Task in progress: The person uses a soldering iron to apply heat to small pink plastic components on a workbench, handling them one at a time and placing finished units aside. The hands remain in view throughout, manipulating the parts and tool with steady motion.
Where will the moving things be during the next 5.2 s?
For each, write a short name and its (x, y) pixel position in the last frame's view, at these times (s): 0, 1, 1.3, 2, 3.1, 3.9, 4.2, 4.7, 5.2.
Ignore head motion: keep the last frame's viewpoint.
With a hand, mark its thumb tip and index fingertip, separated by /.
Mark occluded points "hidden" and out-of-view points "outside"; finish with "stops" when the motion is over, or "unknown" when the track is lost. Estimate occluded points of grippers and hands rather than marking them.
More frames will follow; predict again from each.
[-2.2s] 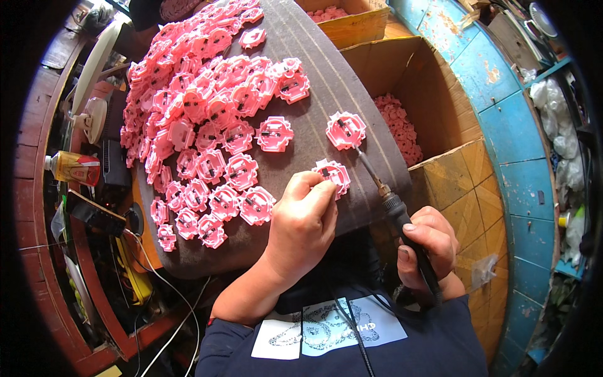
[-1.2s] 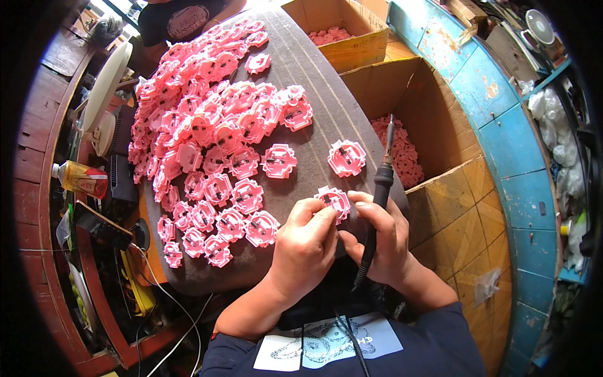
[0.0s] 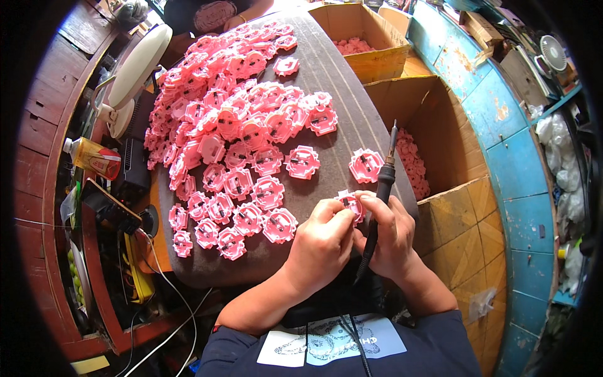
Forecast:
black soldering iron: (385, 180) (388, 187) (383, 187) (387, 179) (406, 207) (387, 256) stops
pink plastic component: (351, 206) (359, 171) stops
pink plastic component: (301, 162) (343, 207) stops
left hand: (350, 227)/(355, 212) (343, 226)/(341, 215) (341, 228)/(343, 217) (351, 229)/(354, 214) (344, 229)/(348, 217) stops
right hand: (352, 225)/(363, 195) (353, 225)/(363, 214) (355, 226)/(360, 216) (360, 223)/(369, 202) (378, 268)/(395, 225) (387, 281)/(394, 269) stops

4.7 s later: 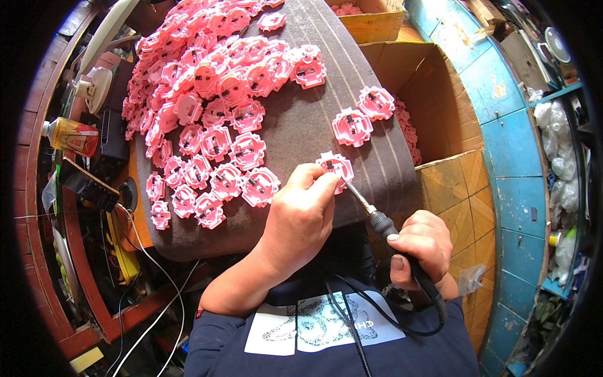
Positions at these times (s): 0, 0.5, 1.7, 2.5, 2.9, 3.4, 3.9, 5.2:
black soldering iron: (383, 224) (386, 225) (393, 167) (393, 164) (395, 165) (395, 163) (405, 148) (371, 152)
pink plastic component: (334, 171) (335, 171) (334, 171) (334, 171) (335, 172) (336, 172) (342, 146) (342, 146)
pink plastic component: (260, 187) (260, 187) (260, 187) (260, 187) (260, 187) (260, 187) (274, 182) (310, 172)
left hand: (331, 190)/(338, 177) (331, 189)/(338, 178) (327, 193)/(337, 176) (327, 193)/(335, 177) (330, 192)/(337, 177) (327, 205)/(334, 184) (288, 206)/(287, 193) (321, 195)/(324, 179)
right hand: (383, 253)/(390, 240) (387, 254)/(394, 240) (359, 200)/(370, 185) (347, 199)/(366, 183) (346, 198)/(366, 182) (332, 200)/(359, 174) (343, 187)/(361, 164) (331, 194)/(336, 180)

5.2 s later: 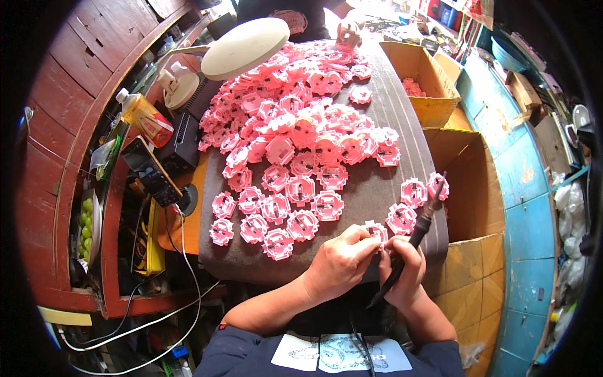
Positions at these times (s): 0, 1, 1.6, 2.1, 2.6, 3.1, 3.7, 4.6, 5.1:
black soldering iron: (421, 227) (425, 256) (403, 282) (402, 282) (400, 281) (421, 263) (424, 244) (419, 233) (415, 223)
left hand: (373, 254)/(380, 242) (368, 250)/(372, 241) (369, 250)/(372, 242) (371, 248)/(371, 243) (370, 248)/(373, 242) (367, 250)/(372, 242) (368, 250)/(372, 242) (368, 251)/(374, 241) (365, 250)/(370, 235)
right hand: (382, 255)/(393, 244) (405, 301)/(427, 271) (399, 299)/(409, 289) (398, 299)/(407, 289) (398, 298)/(406, 288) (404, 290)/(421, 276) (391, 272)/(403, 259) (381, 260)/(398, 244) (371, 259)/(389, 236)

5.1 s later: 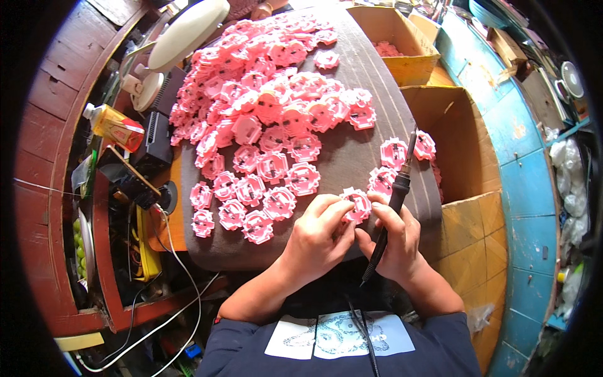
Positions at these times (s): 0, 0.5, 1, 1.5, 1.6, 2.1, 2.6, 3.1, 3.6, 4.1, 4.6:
black soldering iron: (400, 188) (406, 154) (397, 176) (386, 173) (388, 173) (403, 195) (390, 190) (406, 209) (395, 242) stops
pink plastic component: (383, 182) (417, 166) hidden hidden hidden hidden hidden hidden hidden hidden hidden
pink plastic component: (354, 205) (380, 177) (403, 159) stops
pink plastic component: (302, 178) (314, 174) (352, 198) stops
left hand: (350, 222)/(353, 205) (323, 196)/(321, 191) (343, 222)/(355, 204) (353, 224)/(359, 204) (356, 224)/(363, 205) (358, 216)/(362, 204) (356, 214)/(359, 204) (352, 214)/(354, 207) stops
right hand: (359, 231)/(372, 204) (383, 193)/(385, 163) (364, 218)/(368, 198) (363, 217)/(363, 192) (365, 215)/(366, 194) (367, 225)/(373, 214) (362, 223)/(366, 208) (398, 271)/(414, 221) (399, 265)/(405, 250) stops

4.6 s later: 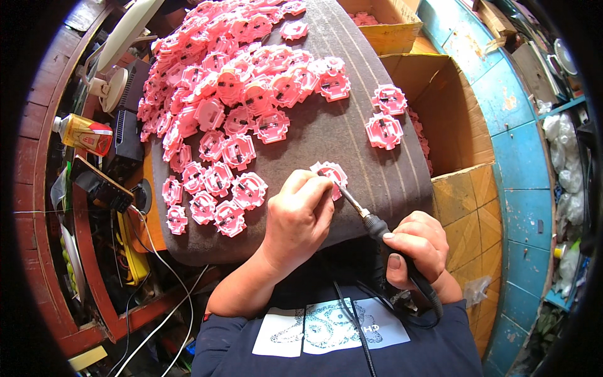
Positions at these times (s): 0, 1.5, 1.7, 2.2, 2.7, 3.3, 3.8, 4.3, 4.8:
black soldering iron: (377, 228) (380, 167) (368, 146) (352, 147) stops
left hand: (329, 195)/(331, 184) (332, 195)/(335, 186) (334, 193)/(338, 184) stops
right hand: (383, 251)/(387, 236) (365, 214)/(360, 193) (345, 205)/(342, 171) (338, 198)/(330, 170) stops

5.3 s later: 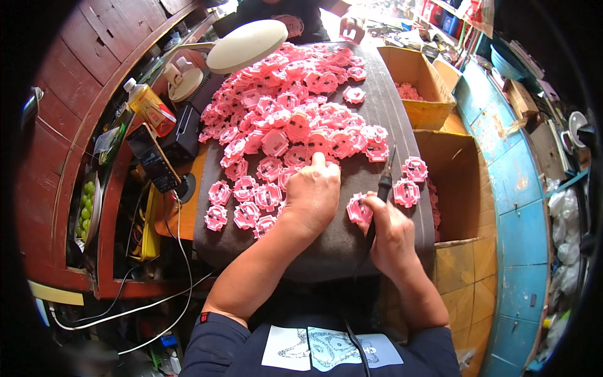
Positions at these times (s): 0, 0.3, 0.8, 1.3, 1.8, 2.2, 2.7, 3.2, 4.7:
black soldering iron: (384, 186) (430, 174) (394, 208) (391, 204) (392, 223) (387, 216) (403, 237) (388, 265) (428, 240)
pink plastic component: (406, 192) (431, 190) hidden hidden hidden hidden hidden hidden hidden
pink plastic component: (360, 208) (402, 185) stops
pink plastic component: (326, 165) (352, 209) (357, 219) (356, 219) (354, 218) (355, 218) (357, 221) stops
left hand: (329, 185)/(327, 180) (341, 228)/(342, 221) (344, 241)/(354, 226) (359, 239)/(364, 228) (358, 234)/(362, 227) (358, 234)/(361, 226) (353, 234)/(356, 228) stops
right hand: (372, 221)/(366, 198) (399, 205)/(406, 182) (367, 247)/(367, 225) (366, 239)/(372, 225) (363, 247)/(368, 238) (360, 246)/(364, 231) (389, 286)/(414, 243) (388, 281)/(395, 271) (415, 292)/(433, 256)

